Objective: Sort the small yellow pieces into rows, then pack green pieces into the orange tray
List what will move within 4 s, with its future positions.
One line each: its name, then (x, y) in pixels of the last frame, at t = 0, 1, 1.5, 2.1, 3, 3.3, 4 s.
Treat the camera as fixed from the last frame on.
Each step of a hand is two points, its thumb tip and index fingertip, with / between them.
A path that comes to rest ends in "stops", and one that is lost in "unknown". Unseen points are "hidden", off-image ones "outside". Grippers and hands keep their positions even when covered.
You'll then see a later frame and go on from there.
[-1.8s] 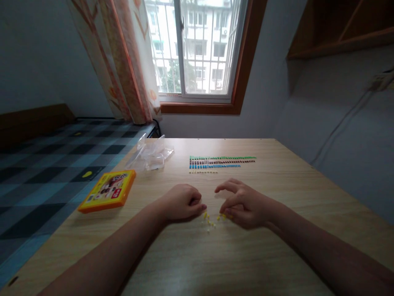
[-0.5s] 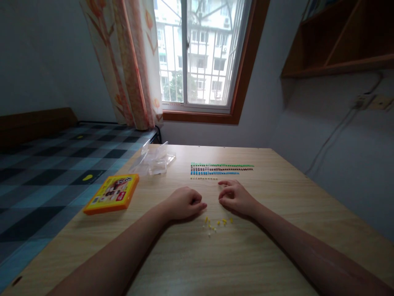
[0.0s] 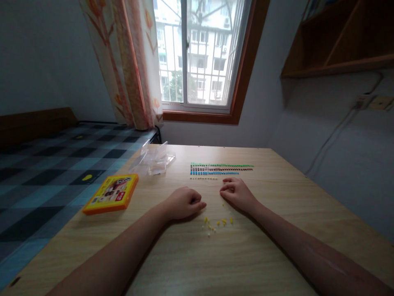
left hand: (204, 204)/(190, 209) (203, 203)/(190, 207) (203, 203)/(190, 207) (203, 203)/(190, 208) (202, 204)/(191, 208) (203, 204)/(191, 208) (200, 219)/(189, 219)
right hand: (222, 193)/(220, 193) (222, 179)/(220, 182) (221, 179)/(219, 180) (220, 178)/(218, 179) (221, 177)/(218, 175) (223, 182)/(221, 182) (233, 212)/(231, 211)

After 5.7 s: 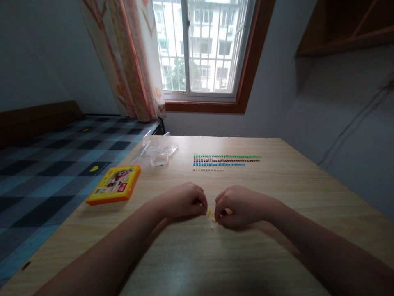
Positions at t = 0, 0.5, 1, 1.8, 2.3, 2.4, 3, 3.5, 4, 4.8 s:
small pale yellow bead: (212, 229) (212, 229) (212, 230) (213, 229) (213, 230) (212, 233) (219, 194) (230, 171) (226, 169) hidden
tiny pale yellow bead: (217, 221) (214, 195) hidden hidden hidden hidden (216, 198) stops
left hand: (200, 212)/(205, 215) (206, 196)/(209, 197) (205, 189)/(205, 190) (206, 190)/(205, 191) (205, 191)/(205, 191) (205, 190)/(205, 191) (204, 195)/(207, 195) stops
right hand: (225, 219)/(218, 225) (219, 197)/(215, 198) (215, 230)/(212, 229) (216, 226)/(212, 230) (217, 228)/(213, 233) (215, 231)/(211, 236) (222, 194)/(220, 196) (233, 172)/(231, 173) (228, 169)/(225, 168) (228, 169)/(223, 169)

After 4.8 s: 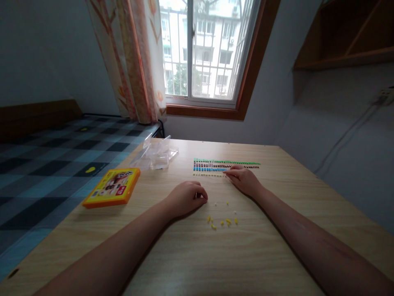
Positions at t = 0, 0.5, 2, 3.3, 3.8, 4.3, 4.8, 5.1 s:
left hand: (203, 200)/(206, 203) (203, 200)/(206, 203) (203, 200)/(206, 203) (202, 200)/(205, 202) (203, 200)/(205, 202) (199, 194)/(204, 194) stops
right hand: (228, 175)/(223, 175) (229, 177)/(226, 178) (228, 178)/(222, 178) (232, 174)/(228, 175) (230, 176)/(227, 177) (219, 196)/(212, 197) (215, 202)/(210, 205) (228, 190)/(226, 195)

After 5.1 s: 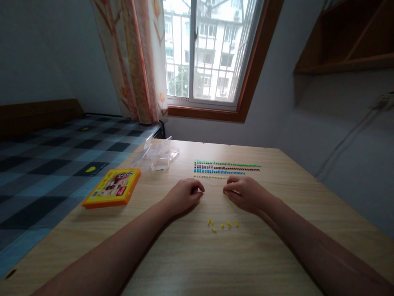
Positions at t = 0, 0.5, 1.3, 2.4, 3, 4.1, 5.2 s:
small cream bead: (236, 216) (236, 216) (236, 216) (234, 213) (235, 212) (238, 198) (232, 177)
left hand: (200, 194)/(203, 195) (201, 195)/(204, 194) (201, 196)/(204, 194) (202, 199)/(206, 199) (209, 216)/(210, 220) (203, 202)/(205, 205) (207, 201)/(205, 206)
right hand: (228, 192)/(226, 197) (232, 179)/(229, 180) (232, 179)/(227, 178) (236, 214)/(233, 213) (241, 212)/(236, 215) (243, 200)/(239, 199) (233, 177)/(231, 178)

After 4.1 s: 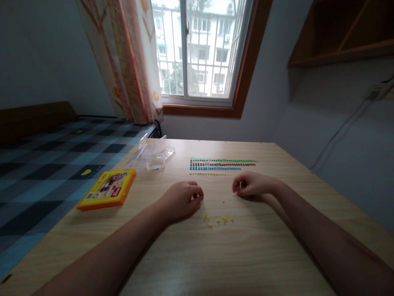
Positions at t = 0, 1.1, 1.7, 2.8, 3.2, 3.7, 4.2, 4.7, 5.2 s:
small cream bead: (234, 193) (228, 174) (227, 174) (226, 175) hidden hidden hidden hidden hidden
right hand: (238, 195)/(235, 195) (229, 174)/(227, 175) (228, 173)/(227, 174) (230, 173)/(228, 175) (214, 221)/(215, 222) (220, 216)/(216, 221) (219, 216)/(216, 221) (217, 225)/(211, 228) (214, 224)/(210, 227)

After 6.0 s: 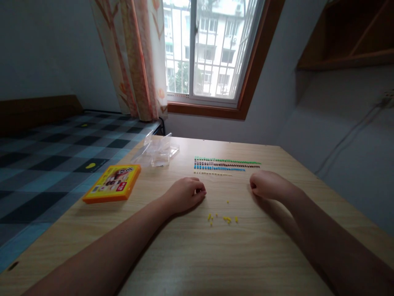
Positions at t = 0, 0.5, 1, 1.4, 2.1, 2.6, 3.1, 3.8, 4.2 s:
small light yellow peg: (252, 190) (252, 188) (246, 185) (234, 175) (232, 175) (233, 174) hidden hidden hidden
left hand: (203, 194)/(203, 198) (203, 194)/(202, 198) (203, 193)/(203, 198) (203, 193)/(203, 197) (203, 193)/(202, 198) (203, 193)/(202, 198) (206, 209)/(207, 210) (198, 192)/(200, 195) (189, 181)/(193, 182)
right hand: (256, 192)/(257, 196) (258, 189)/(251, 188) (249, 187)/(246, 189) (236, 175)/(233, 176) (234, 175)/(232, 175) (235, 174)/(233, 172) (237, 167)/(235, 170) (239, 168)/(238, 173) (235, 176)/(232, 179)

